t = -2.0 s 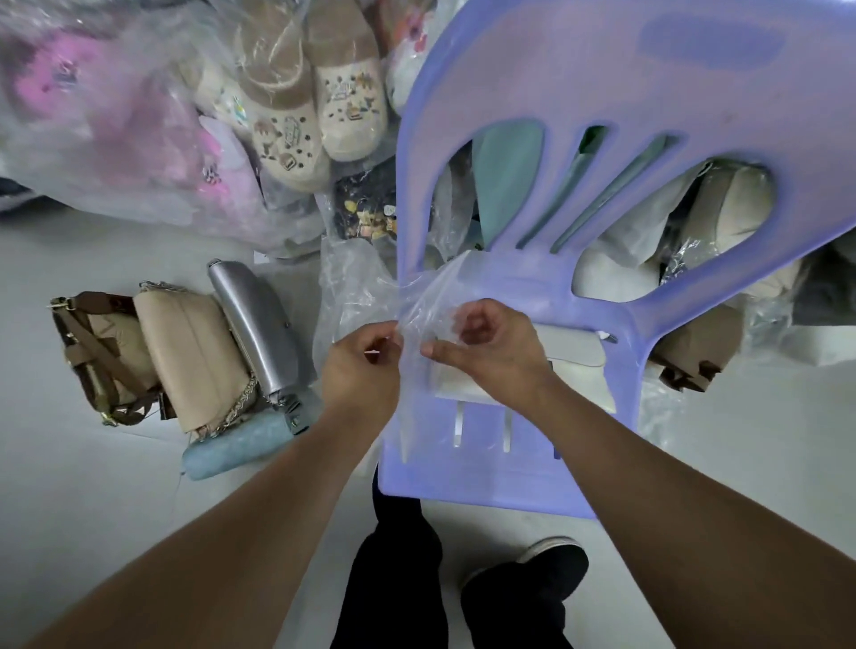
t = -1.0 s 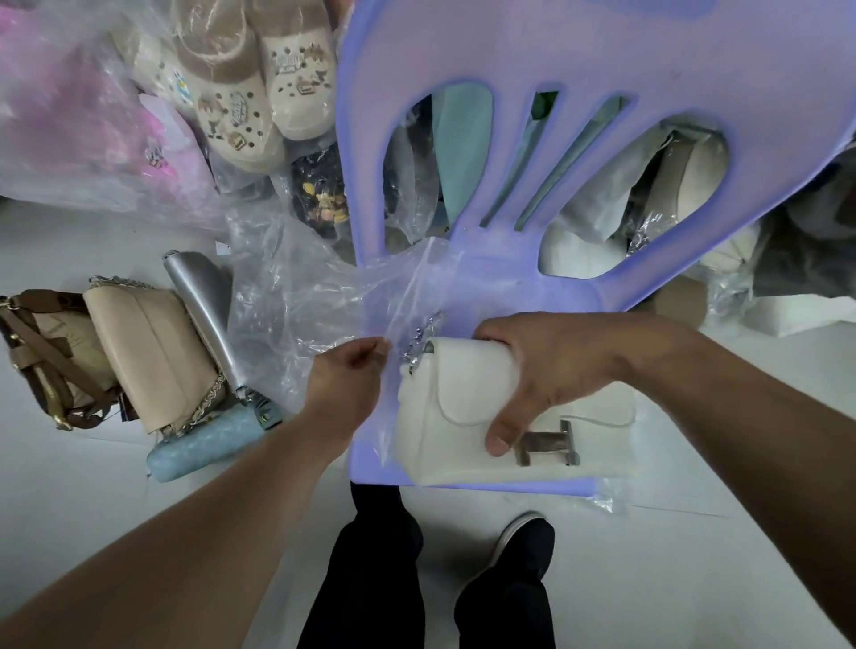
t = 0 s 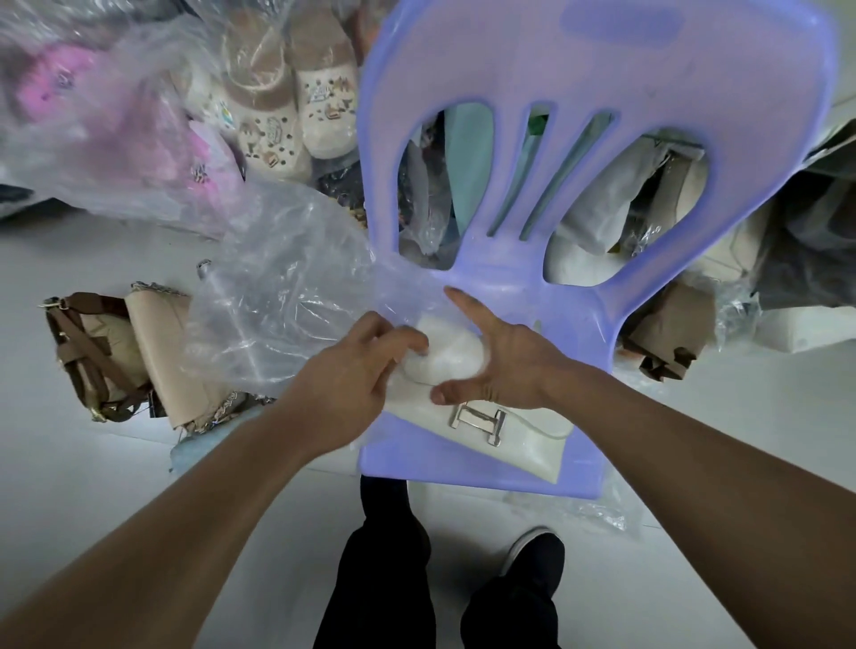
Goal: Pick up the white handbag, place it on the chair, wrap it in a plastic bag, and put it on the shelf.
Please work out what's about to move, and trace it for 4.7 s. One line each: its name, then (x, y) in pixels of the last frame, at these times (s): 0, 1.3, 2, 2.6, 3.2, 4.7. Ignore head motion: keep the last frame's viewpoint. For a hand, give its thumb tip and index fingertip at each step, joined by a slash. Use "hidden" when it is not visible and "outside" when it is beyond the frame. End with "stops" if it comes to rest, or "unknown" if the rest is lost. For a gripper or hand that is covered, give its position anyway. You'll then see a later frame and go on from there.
white handbag with silver clasp: (475, 401) (498, 387) (570, 275) (592, 258) (584, 260) (588, 289)
clear plastic bag: (308, 294) (428, 321) (518, 293) (525, 269) (502, 253) (536, 290)
left hand: (389, 357)/(426, 348) (422, 335)/(460, 371) (456, 233)/(443, 293) (440, 218)/(426, 245) (374, 207)/(374, 198) (633, 246)/(621, 248)
right hand: (429, 396)/(452, 281) (516, 318)/(503, 332) (623, 224)/(614, 243) (678, 209)/(638, 226) (635, 210)/(631, 230) (636, 248)/(626, 256)

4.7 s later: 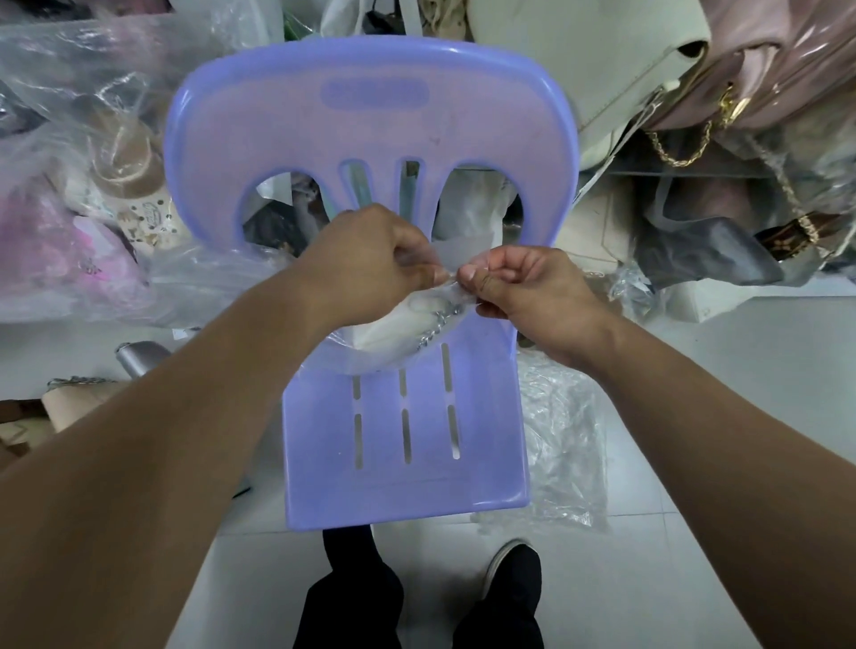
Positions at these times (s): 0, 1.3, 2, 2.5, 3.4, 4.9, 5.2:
clear plastic bag: (381, 328) (364, 316) (368, 330) (367, 335) (380, 334) (371, 337) (373, 335)
left hand: (451, 273)/(438, 279) (389, 272)/(352, 280) (396, 288)/(396, 280) (397, 285)/(398, 281) (420, 281)/(422, 283) (382, 289)/(389, 294) (374, 272)/(384, 290)
right hand: (465, 272)/(466, 280) (447, 263)/(441, 275) (430, 284)/(430, 292) (429, 286)/(427, 284) (437, 289)/(429, 285) (409, 289)/(407, 283) (431, 283)/(412, 285)

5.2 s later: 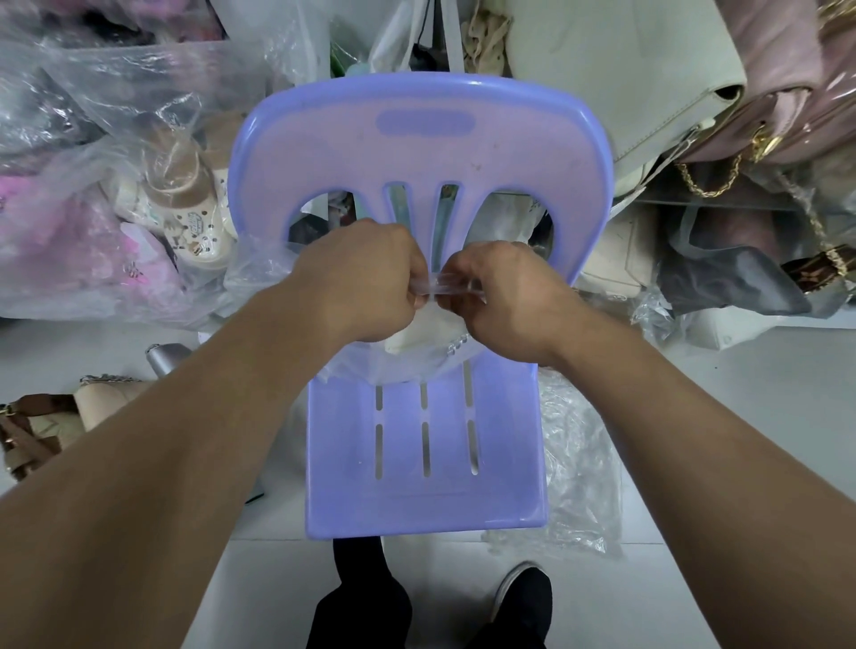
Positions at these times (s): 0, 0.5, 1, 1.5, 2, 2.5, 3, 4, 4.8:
clear plastic bag: (408, 347) (403, 353) (401, 346) (393, 325) (370, 310) (344, 321) (347, 330) (364, 329) (376, 347)
left hand: (412, 287)/(422, 304) (417, 298)/(397, 308) (410, 314)/(408, 302) (400, 294)/(378, 247) (296, 276)/(301, 274) (276, 278)/(283, 271) (286, 280)/(288, 284) (337, 286)/(337, 277) (373, 307)/(380, 294)
right hand: (465, 299)/(446, 301) (435, 303)/(436, 305) (438, 307)/(437, 311) (430, 295)/(450, 312) (420, 315)/(416, 288) (344, 279)/(355, 288) (345, 289)/(355, 305) (374, 298)/(387, 296) (377, 322)/(399, 320)

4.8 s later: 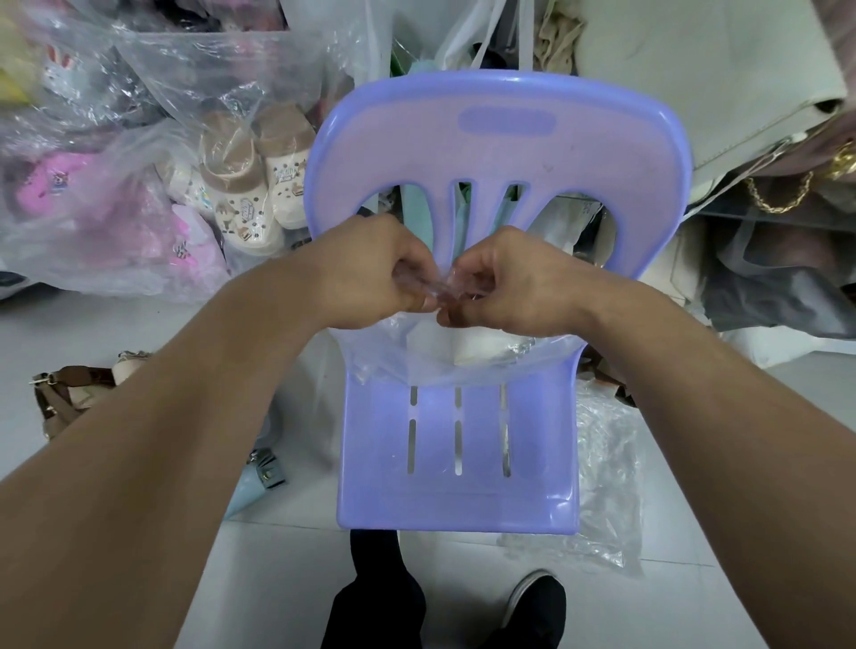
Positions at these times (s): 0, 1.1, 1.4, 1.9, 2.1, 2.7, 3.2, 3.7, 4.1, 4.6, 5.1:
white handbag with silver clasp: (481, 345) (479, 358) (482, 346) (497, 333) (510, 330) (506, 367) (641, 125) hidden hidden hidden hidden
clear plastic bag: (439, 341) (460, 362) (464, 348) (482, 340) (509, 342) (513, 401) (648, 194) hidden hidden hidden outside
left hand: (439, 302)/(445, 289) (472, 310)/(471, 311) (465, 316)/(447, 317) (455, 317)/(456, 289) (510, 365)/(516, 352) (360, 352)/(374, 350) outside/(409, 110) unknown
right hand: (440, 316)/(464, 317) (490, 327)/(514, 342) (525, 328)/(527, 321) (544, 296)/(602, 275) (558, 295)/(544, 328) (538, 368)/(548, 347) outside/(806, 111) unknown

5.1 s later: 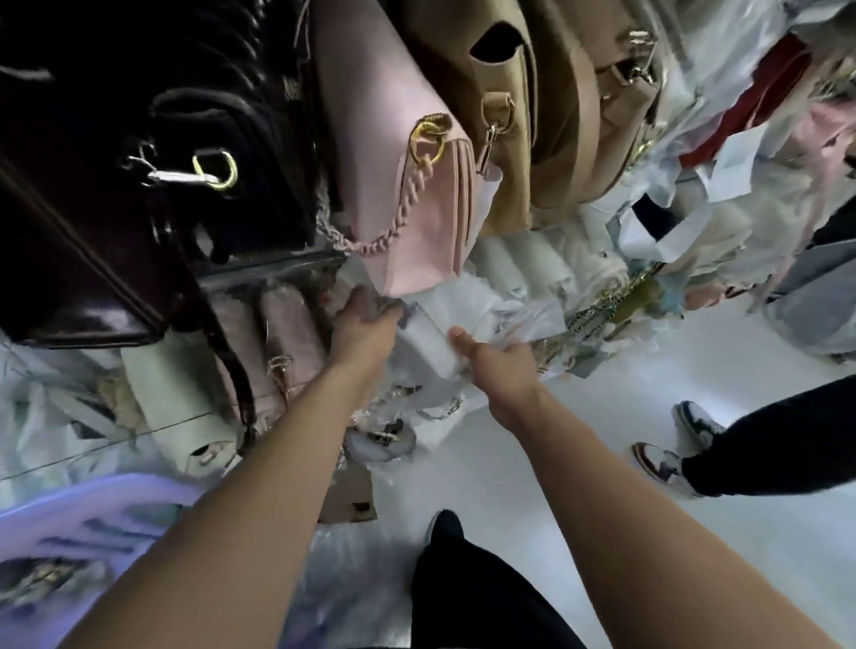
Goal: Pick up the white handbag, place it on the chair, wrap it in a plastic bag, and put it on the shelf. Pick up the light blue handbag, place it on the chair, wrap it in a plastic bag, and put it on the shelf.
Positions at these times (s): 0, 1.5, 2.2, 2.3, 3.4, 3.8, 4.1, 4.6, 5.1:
white handbag with silver clasp: (431, 328) (388, 311) (388, 311) (388, 311) hidden hidden hidden hidden hidden
clear plastic bag: (435, 341) (389, 322) (389, 322) (389, 322) hidden hidden hidden hidden hidden
left hand: (401, 313)/(391, 309) (346, 388)/(335, 346) outside outside outside outside outside outside outside
right hand: (446, 331)/(457, 340) (389, 428)/(427, 368) outside outside outside outside outside outside outside

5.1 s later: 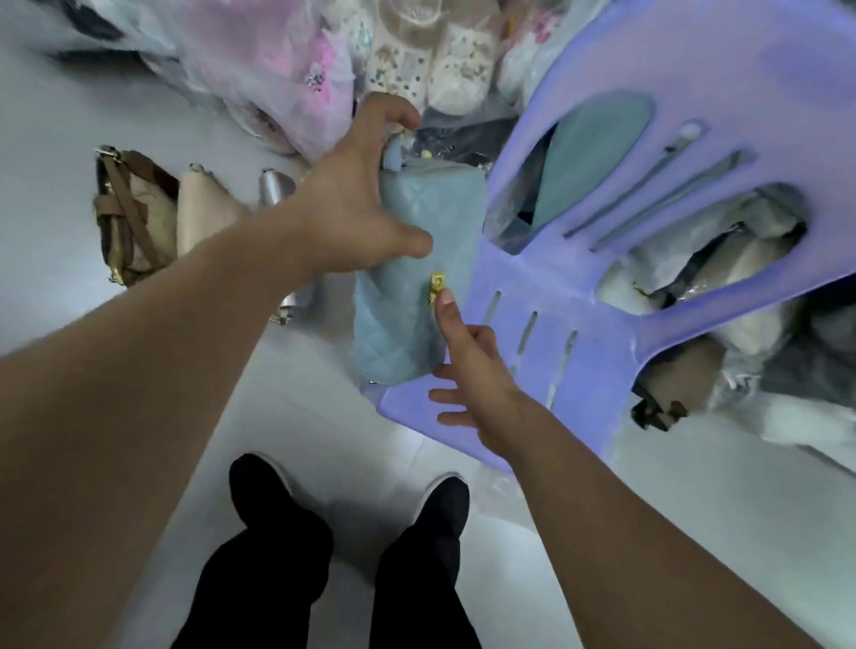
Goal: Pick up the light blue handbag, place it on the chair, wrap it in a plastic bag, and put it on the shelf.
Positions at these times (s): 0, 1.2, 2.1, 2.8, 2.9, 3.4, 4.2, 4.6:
light blue quilted handbag: (415, 274) (551, 350) (497, 341) stops
clear plastic bag: (604, 440) (604, 440) (604, 440) (604, 440) (604, 440) (607, 452) (800, 467) (707, 358)
left hand: (429, 236)/(422, 130) (564, 306)/(525, 323) (698, 384)/(708, 366) (568, 474)/(557, 463) (559, 465)/(546, 447) (575, 471)/(555, 449) (687, 475)/(716, 454) (578, 344)/(598, 312)
right hand: (446, 290)/(443, 335) (638, 372)/(600, 383) (691, 407)/(679, 412) (569, 470)/(586, 466) (561, 465)/(577, 458) (582, 481)/(590, 480) (768, 505)/(778, 512) (710, 376)/(709, 394)

